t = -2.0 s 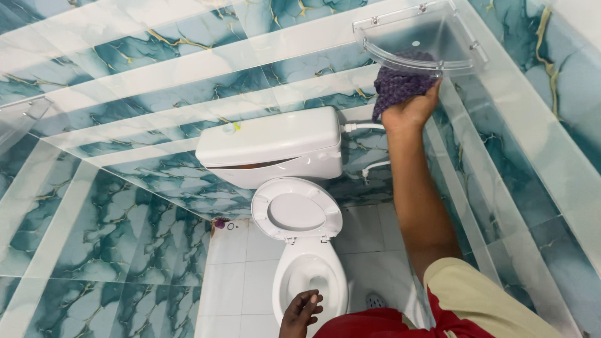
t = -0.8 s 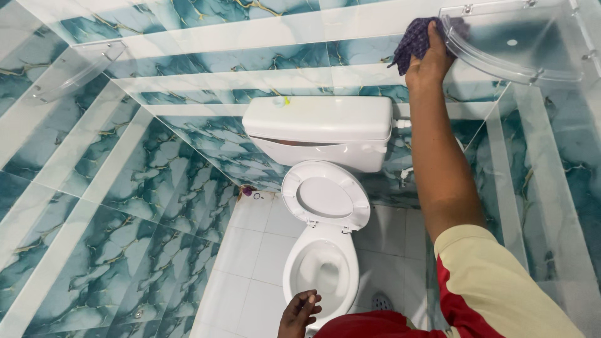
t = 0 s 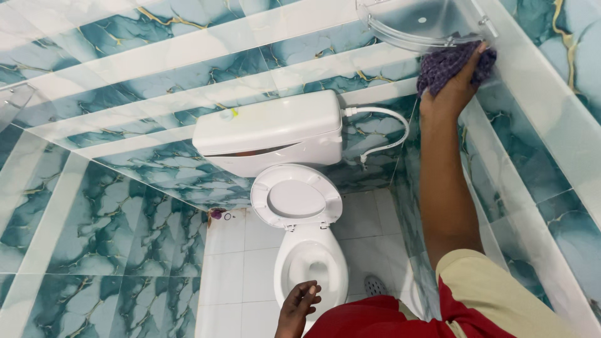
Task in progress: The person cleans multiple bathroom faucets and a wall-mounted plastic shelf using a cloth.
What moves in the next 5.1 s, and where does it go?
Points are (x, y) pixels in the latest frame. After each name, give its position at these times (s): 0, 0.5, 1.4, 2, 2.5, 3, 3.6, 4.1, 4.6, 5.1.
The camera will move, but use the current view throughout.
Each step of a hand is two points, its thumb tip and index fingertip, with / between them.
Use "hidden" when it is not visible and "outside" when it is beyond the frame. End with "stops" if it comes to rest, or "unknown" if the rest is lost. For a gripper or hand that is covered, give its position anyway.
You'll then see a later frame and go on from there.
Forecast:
purple knitted cloth: (451, 68) (456, 59) (347, 247) outside outside (60, 273) outside outside (1, 125) (21, 103)
left hand: (311, 285)/(314, 284) (295, 298)/(301, 294) outside outside outside outside (81, 297)/(94, 291) (86, 255)/(95, 250) (81, 261)/(95, 258) (96, 216)/(108, 212)
right hand: (477, 54)/(473, 44) (489, 46)/(478, 37) (355, 228)/(350, 225) outside outside (51, 270)/(60, 256) outside outside (10, 132)/outside (9, 106)/(25, 88)

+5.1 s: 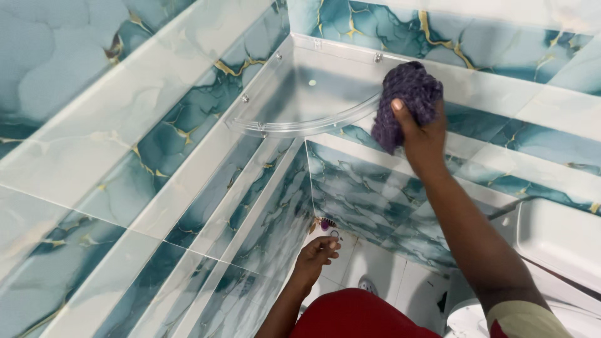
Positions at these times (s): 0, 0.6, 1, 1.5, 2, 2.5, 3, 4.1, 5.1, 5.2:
purple knitted cloth: (406, 100) (311, 96) (292, 86) (312, 86) (317, 80) (314, 103) (305, 68) (330, 72) (296, 88) (316, 71)
left hand: (330, 244)/(335, 239) (305, 251)/(309, 250) (297, 252)/(302, 249) (306, 249)/(311, 247) (299, 255)/(303, 253) (304, 254)/(309, 251) (313, 253)/(317, 252) (298, 251)/(304, 248) (306, 248)/(311, 246) (300, 253)/(305, 249)
right hand: (401, 99)/(419, 79) (310, 116)/(293, 94) (286, 93)/(276, 84) (321, 101)/(305, 85) (300, 66)/(305, 51) (320, 103)/(308, 90) (291, 102)/(284, 80) (325, 86)/(321, 78) (288, 96)/(289, 92) (300, 80)/(301, 71)

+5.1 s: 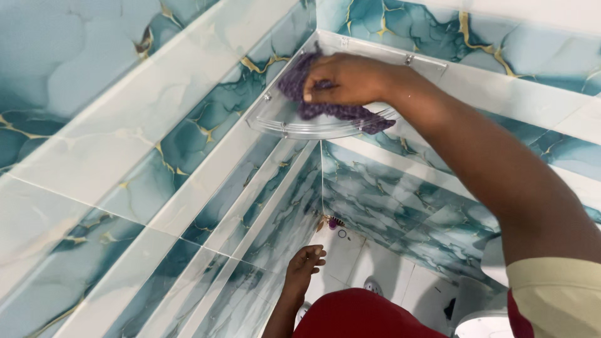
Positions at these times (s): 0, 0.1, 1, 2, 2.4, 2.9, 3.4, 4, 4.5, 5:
purple knitted cloth: (319, 88) (340, 71) (362, 82) (334, 83) (324, 79) (321, 138) (394, 92) (313, 93) (402, 104) (374, 116)
left hand: (317, 251)/(322, 248) (311, 256)/(316, 252) (315, 262)/(319, 260) (295, 268)/(299, 264) (291, 279)/(296, 277) (310, 262)/(314, 258) (309, 261)/(312, 259) (294, 272)/(300, 269) (273, 281)/(280, 278) (271, 294)/(279, 291)
right hand: (310, 96)/(311, 92) (323, 80)/(324, 70) (371, 77)/(368, 68) (365, 72)/(347, 63) (343, 70)/(327, 63) (354, 118)/(330, 114) (424, 80)/(403, 66) (335, 81)/(315, 76) (440, 94)/(411, 76) (419, 112)/(395, 91)

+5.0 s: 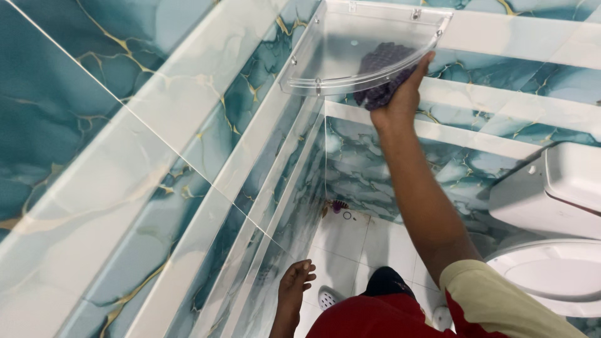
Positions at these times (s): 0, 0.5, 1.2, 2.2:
purple knitted cloth: (385, 74) (300, 115) outside outside
left hand: (305, 265)/(310, 264) (319, 290)/(322, 286) outside outside
right hand: (430, 61)/(401, 49) (302, 92)/(299, 86) outside outside

